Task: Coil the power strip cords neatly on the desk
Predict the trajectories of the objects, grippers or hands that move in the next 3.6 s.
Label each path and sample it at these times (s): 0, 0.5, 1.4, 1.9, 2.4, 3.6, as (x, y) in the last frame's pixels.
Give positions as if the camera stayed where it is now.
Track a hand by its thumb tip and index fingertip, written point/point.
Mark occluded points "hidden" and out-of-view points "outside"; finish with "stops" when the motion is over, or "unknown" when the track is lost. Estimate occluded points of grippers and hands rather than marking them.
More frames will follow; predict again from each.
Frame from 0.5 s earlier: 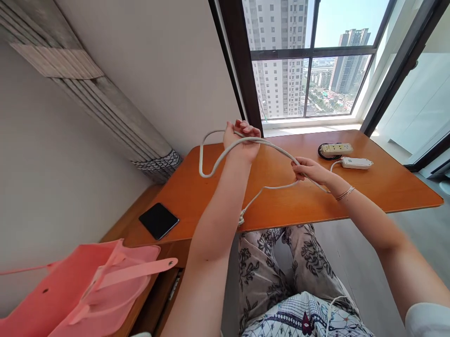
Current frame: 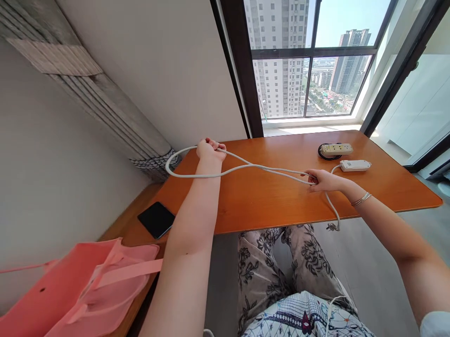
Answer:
white power strip with cord: (266, 168) (286, 158) (298, 169) (284, 178) (286, 173) (286, 168)
left hand: (206, 139)/(205, 140) (217, 167)/(211, 167) (219, 174)/(211, 173) (241, 173)/(239, 166) (266, 167)/(265, 168) (277, 163)/(274, 165)
right hand: (305, 191)/(300, 180) (341, 152)/(343, 151) (346, 158)/(346, 158) (321, 169)/(326, 170) (319, 179)/(318, 172) (315, 190)/(321, 187)

